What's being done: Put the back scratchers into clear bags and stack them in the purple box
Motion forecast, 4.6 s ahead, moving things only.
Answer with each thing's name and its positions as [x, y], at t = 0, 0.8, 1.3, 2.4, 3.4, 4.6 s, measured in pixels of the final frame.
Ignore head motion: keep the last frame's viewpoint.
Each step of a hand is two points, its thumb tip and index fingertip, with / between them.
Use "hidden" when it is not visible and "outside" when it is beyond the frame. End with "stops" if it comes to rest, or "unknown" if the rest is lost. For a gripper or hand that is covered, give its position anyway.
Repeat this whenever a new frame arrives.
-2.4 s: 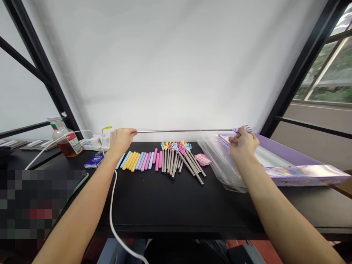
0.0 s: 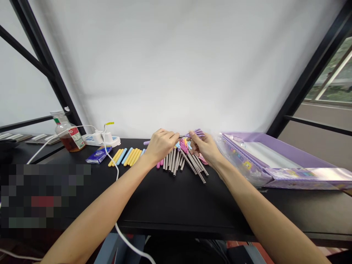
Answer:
purple telescopic back scratcher: [176, 138] [190, 152] [190, 155] [188, 140] [194, 135] [207, 148]
clear plastic bag: hidden hidden [229, 161] [187, 140] [178, 141] [171, 136]
left hand: [180, 139]/[175, 141] [197, 152]/[190, 158] [195, 155]/[190, 161] [192, 139]/[194, 143] [182, 138]/[173, 124] [174, 132]/[169, 124]
right hand: [190, 131]/[189, 142] [224, 138]/[223, 138] [224, 151]/[225, 148] [192, 152]/[190, 155] [194, 141]/[194, 148] [211, 151]/[213, 153]

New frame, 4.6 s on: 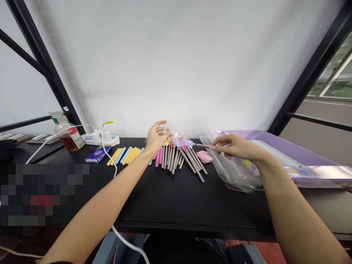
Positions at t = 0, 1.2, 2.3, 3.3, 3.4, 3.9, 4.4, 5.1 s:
purple telescopic back scratcher: [206, 146] [182, 141] [166, 128] [182, 163] [183, 167] [186, 184] [188, 188] [190, 194]
clear plastic bag: [169, 135] [165, 127] [163, 126] [186, 165] [187, 168] [192, 187] [193, 191] [195, 198]
small pink label card: hidden hidden hidden hidden hidden [204, 155] [203, 153] [194, 145]
left hand: [172, 131]/[168, 122] [188, 138]/[184, 132] [184, 138]/[182, 128] [181, 140]/[179, 132] [185, 147]/[184, 137] [190, 161]/[190, 145] [178, 144]/[179, 144] [182, 138]/[180, 146]
right hand: [210, 149]/[212, 151] [190, 145]/[198, 138] [199, 148]/[196, 139] [199, 165]/[203, 168] [199, 154]/[204, 158] [204, 159]/[206, 153] [206, 155]/[207, 151] [194, 144]/[191, 145]

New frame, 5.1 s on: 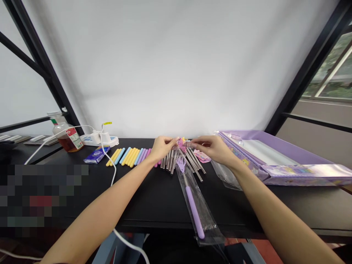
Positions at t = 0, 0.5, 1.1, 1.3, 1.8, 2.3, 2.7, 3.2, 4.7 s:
purple telescopic back scratcher: [189, 194] [191, 196] [194, 202] [194, 202] [194, 203] [194, 206] [193, 201] [191, 169] [249, 127]
clear plastic bag: [194, 197] [196, 199] [198, 204] [198, 204] [199, 205] [199, 208] [199, 204] [194, 168] [250, 125]
small pink label card: [193, 145] [182, 145] [181, 151] [181, 153] [181, 156] [180, 156] [180, 151] [170, 132] [236, 98]
left hand: [181, 138]/[179, 146] [184, 139]/[181, 144] [184, 138]/[182, 143] [183, 137]/[181, 143] [188, 153]/[186, 147] [185, 167]/[189, 144] [185, 162]/[192, 141] [178, 139]/[172, 118] [229, 148]/[229, 145]
right hand: [193, 144]/[190, 145] [191, 146]/[187, 146] [187, 149]/[181, 146] [186, 151]/[179, 148] [196, 143]/[196, 143] [195, 143]/[194, 143] [195, 143]/[193, 141] [183, 158]/[193, 163] [245, 124]/[243, 125]

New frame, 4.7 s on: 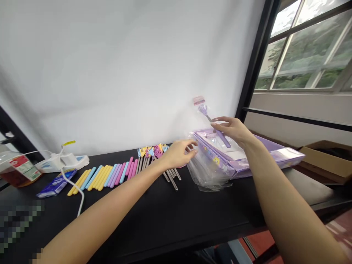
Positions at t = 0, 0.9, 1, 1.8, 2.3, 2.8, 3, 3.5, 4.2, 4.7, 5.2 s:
metal back scratcher rod with blue claw: [169, 166] [169, 166] [169, 166] [169, 166] [169, 166] [168, 167] [166, 164] [169, 149] [154, 151] [146, 156] [150, 153]
light blue handle grip: [124, 172] [124, 172] [124, 172] [124, 172] [124, 172] [124, 172] [124, 172] [124, 172] [124, 172] [124, 172] [129, 165]
left hand: [198, 150]/[200, 147] [179, 147]/[182, 147] [169, 149]/[172, 150] [169, 176]/[173, 170] [167, 178]/[171, 174] [172, 199]/[172, 181] [171, 199]/[168, 179] [171, 203]/[172, 178] [139, 160]/[146, 158] [126, 173]/[126, 168] [128, 180]/[129, 170]
right hand: [210, 124]/[211, 124] [194, 137]/[193, 138] [186, 141]/[185, 140] [181, 158]/[177, 154] [175, 154]/[174, 154] [169, 168]/[170, 162] [169, 164]/[170, 158] [173, 151]/[175, 145] [158, 151]/[158, 149] [148, 155]/[152, 154] [152, 151]/[154, 150]

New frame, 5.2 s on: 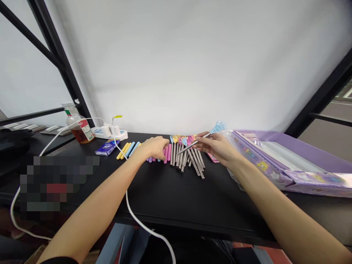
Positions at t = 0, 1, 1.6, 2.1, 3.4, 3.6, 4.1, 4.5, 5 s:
metal back scratcher rod with blue claw: [202, 138] [228, 127] [237, 123] [235, 127] [218, 128] [215, 128] [210, 131] [202, 140] [198, 136]
light blue handle grip: [168, 147] [185, 134] [188, 142] [184, 140] [185, 135] [185, 131] [186, 135] [174, 135] [160, 135]
left hand: [163, 159]/[164, 151] [184, 144]/[189, 132] [192, 142]/[194, 142] [191, 141]/[193, 140] [184, 137]/[184, 138] [182, 135]/[183, 134] [184, 138]/[183, 137] [193, 146]/[192, 143] [189, 142]/[189, 138]
right hand: [195, 138]/[196, 138] [219, 122]/[222, 125] [229, 115]/[227, 123] [219, 123]/[218, 131] [226, 125]/[225, 127] [225, 125]/[225, 127] [219, 128]/[221, 130] [205, 138]/[205, 138] [203, 136]/[204, 136]

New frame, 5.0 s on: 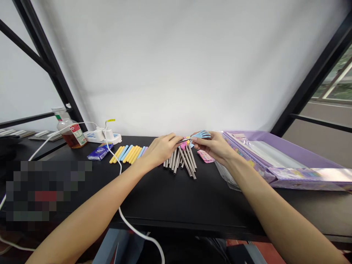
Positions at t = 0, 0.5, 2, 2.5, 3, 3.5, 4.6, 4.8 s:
metal back scratcher rod with blue claw: [186, 139] [195, 129] [199, 127] [195, 130] [189, 127] [174, 140] [195, 131] [189, 128]
light blue handle grip: [152, 138] [138, 138] [128, 132] [137, 143] [141, 143] [144, 143] hidden hidden
left hand: [180, 144]/[181, 140] [168, 135]/[168, 134] [158, 130]/[157, 132] [172, 137]/[170, 136] [165, 134]/[164, 134] [175, 143]/[172, 142] [139, 135]/[140, 135] [156, 134]/[155, 136]
right hand: [193, 138]/[194, 138] [221, 117]/[220, 124] [226, 117]/[224, 125] [214, 121]/[214, 124] [229, 117]/[230, 124] [190, 140]/[193, 147] [274, 127]/[273, 130] [235, 119]/[237, 128]

